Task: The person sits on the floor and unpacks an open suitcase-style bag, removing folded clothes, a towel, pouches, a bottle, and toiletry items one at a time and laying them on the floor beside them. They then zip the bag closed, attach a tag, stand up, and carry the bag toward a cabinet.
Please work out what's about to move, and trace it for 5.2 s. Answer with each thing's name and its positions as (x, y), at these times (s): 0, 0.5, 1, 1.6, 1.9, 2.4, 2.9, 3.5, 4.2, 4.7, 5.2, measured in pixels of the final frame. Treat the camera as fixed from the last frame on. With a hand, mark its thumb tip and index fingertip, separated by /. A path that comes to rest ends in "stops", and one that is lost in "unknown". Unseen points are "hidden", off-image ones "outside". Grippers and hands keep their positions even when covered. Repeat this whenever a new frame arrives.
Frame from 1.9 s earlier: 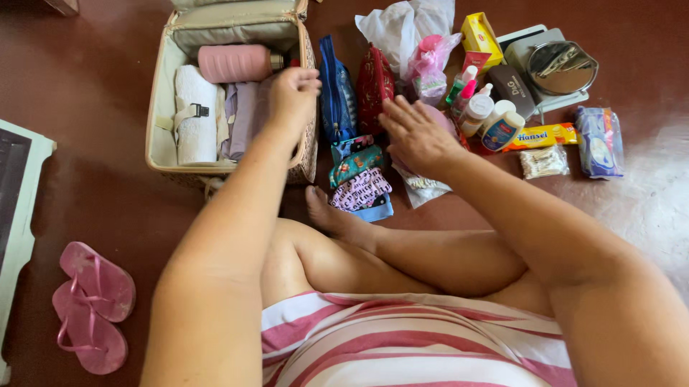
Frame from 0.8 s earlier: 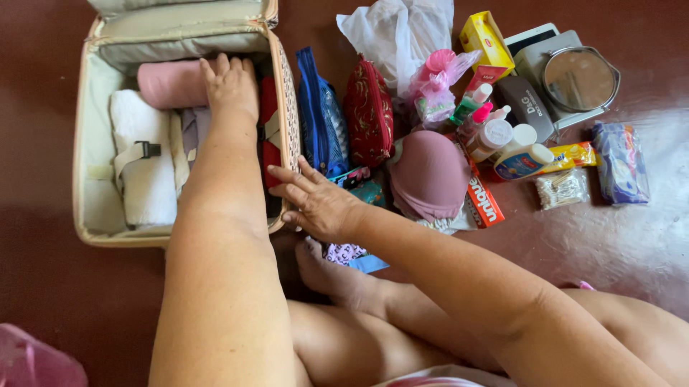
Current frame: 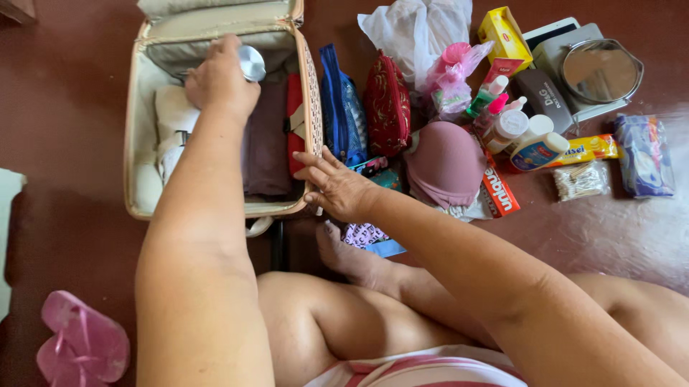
pink water bottle: (224, 75) (293, 44) (372, 8) (373, 27) (373, 32) (364, 38) (356, 54) stops
rolled dark mauve garment: (267, 140) (267, 140) (267, 140) (267, 140) (267, 140) (267, 140) (267, 140) (267, 140) (265, 137) (265, 139) (250, 110)
right hand: (309, 199)/(296, 178) (309, 201)/(300, 180) (311, 198)/(298, 168) (310, 203)/(303, 179) (310, 203)/(302, 191) (313, 198)/(295, 173) (318, 202)/(308, 182) (318, 201)/(307, 179) (313, 204)/(302, 181) (311, 202)/(302, 185) (281, 140)/(286, 112)

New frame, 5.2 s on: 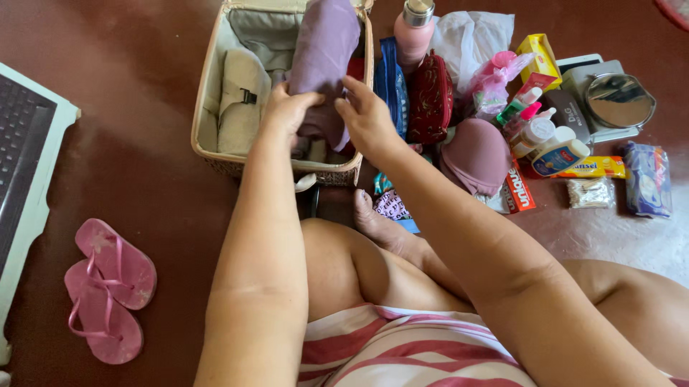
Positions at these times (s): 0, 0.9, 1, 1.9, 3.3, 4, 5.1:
rolled dark mauve garment: (324, 67) (433, 98) (427, 103) (416, 117) (319, 123) (350, 102) (360, 115)
beige suitcase bag: (282, 91) (282, 91) (282, 91) (285, 98) (226, 115) (220, 118) (220, 118)
left hand: (319, 98)/(305, 86) (436, 87)/(434, 85) (427, 90)/(435, 87) (373, 105)/(368, 96) (284, 198)/(256, 196) (351, 106)/(315, 100) (351, 110)/(335, 114)
right hand: (339, 101)/(346, 80) (439, 78)/(432, 71) (433, 96)/(421, 88) (410, 128)/(403, 119) (309, 131)/(310, 124) (348, 106)/(343, 104) (382, 122)/(380, 114)

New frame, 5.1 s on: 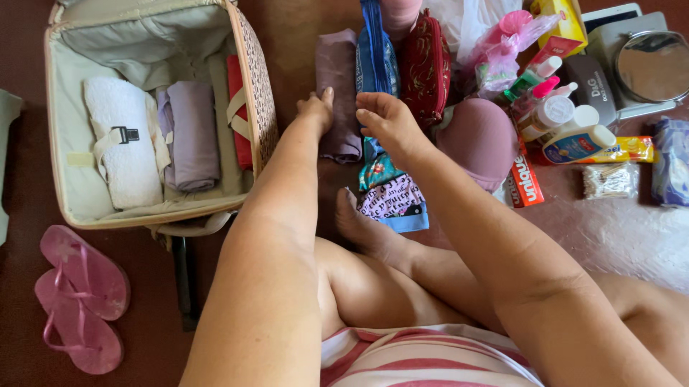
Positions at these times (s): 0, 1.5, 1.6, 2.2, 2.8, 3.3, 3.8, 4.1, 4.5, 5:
rolled dark mauve garment: (338, 95) (330, 122) stops
rolled red garment: (239, 112) (239, 112) (236, 129) (225, 139) (145, 118) (237, 133) (322, 162) (342, 148) (299, 69) (301, 110)
left hand: (328, 87)/(311, 91) (247, 136)/(250, 135) (254, 141)/(255, 143) (258, 127)/(261, 127) (209, 100)/(195, 96) (310, 128)/(303, 103) (346, 138)/(350, 129) (345, 123)/(354, 117) (304, 63)/(299, 51) (297, 108)/(285, 104)
right hand: (360, 112)/(358, 99) (310, 141)/(296, 130) (312, 140)/(300, 130) (318, 153)/(312, 141) (335, 116)/(325, 105) (288, 61)/outside (329, 105)/(328, 84) (342, 107)/(347, 82) (377, 74)/(382, 53) (384, 113)/(381, 98)

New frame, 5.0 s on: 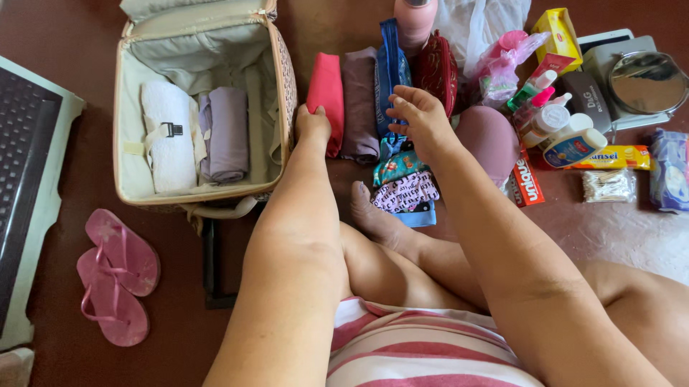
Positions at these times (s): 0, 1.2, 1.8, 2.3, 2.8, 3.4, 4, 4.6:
rolled red garment: (326, 101) (313, 93) (311, 134) stops
rolled lavender garment: (225, 133) (225, 133) (226, 128) (224, 126) (229, 128) (257, 94) (374, 70) (337, 98)
left hand: (320, 105)/(310, 103) (339, 106)/(324, 91) (244, 140)/(233, 131) (257, 155)/(227, 136) (246, 148)/(225, 141) (258, 123)/(257, 108) (358, 77)/(364, 61) (329, 57)/(334, 63)
right hand: (398, 99)/(395, 90) (378, 120)/(374, 109) (359, 129)/(355, 120) (351, 129)/(348, 119) (352, 124)/(348, 117) (322, 105)/(321, 91) (363, 73)/(364, 62) (339, 136)/(371, 77)

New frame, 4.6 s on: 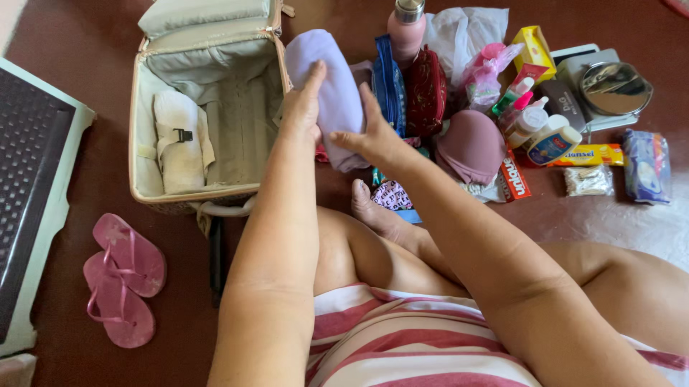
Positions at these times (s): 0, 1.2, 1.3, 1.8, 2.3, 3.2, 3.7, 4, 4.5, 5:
rolled white towel: (180, 141) (180, 141) (180, 141) (180, 141) (180, 141) (174, 141) (176, 141) (179, 137) (222, 89) (350, 87)
left hand: (323, 65)/(327, 72) (334, 95)/(309, 98) (333, 91)/(302, 81) (333, 85)/(305, 71) (245, 104)/(238, 99) (190, 158)/(168, 165) (203, 153)/(175, 156) (206, 160)/(163, 157) (241, 131)/(202, 109) (354, 84)/(310, 36)
right hand: (333, 134)/(361, 83) (381, 118)/(379, 109) (380, 118)/(378, 108) (370, 124)/(368, 116) (310, 122)/(301, 120) (288, 148)/(285, 141) (286, 153)/(284, 142) (286, 156)/(284, 140) (290, 133)/(288, 122) (343, 89)/(354, 74)

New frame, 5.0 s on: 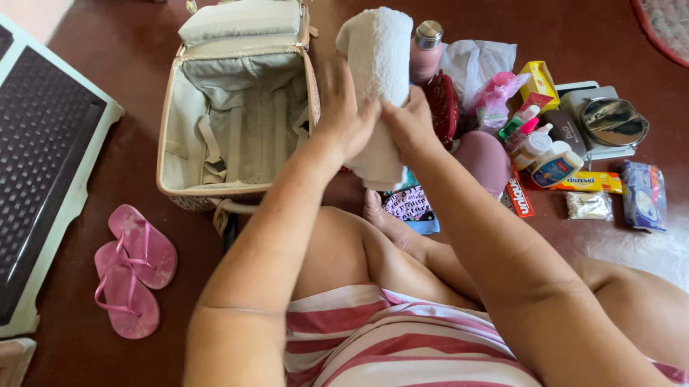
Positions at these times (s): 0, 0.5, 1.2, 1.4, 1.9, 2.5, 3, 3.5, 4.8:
rolled lavender garment: (354, 112) (354, 112) (354, 112) (359, 111) (349, 110) (336, 113) stops
rolled white towel: (378, 95) (397, 103) (413, 102) (428, 91) (388, 92) (369, 93) (375, 101) (375, 109) (386, 103)
left hand: (379, 94)/(342, 46) (382, 79)/(398, 84) (386, 75)/(382, 95) (371, 96)/(345, 81) (365, 134)/(323, 93) (348, 128)/(315, 105) (355, 108)/(318, 91) (359, 114)/(332, 95) (452, 181)/(447, 140)
right hand: (370, 98)/(379, 85) (388, 110)/(406, 88) (419, 116)/(414, 106) (427, 102)/(422, 98) (385, 102)/(387, 98) (364, 103)/(383, 96) (370, 120)/(384, 94) (376, 118)/(386, 103) (464, 151)/(443, 143)

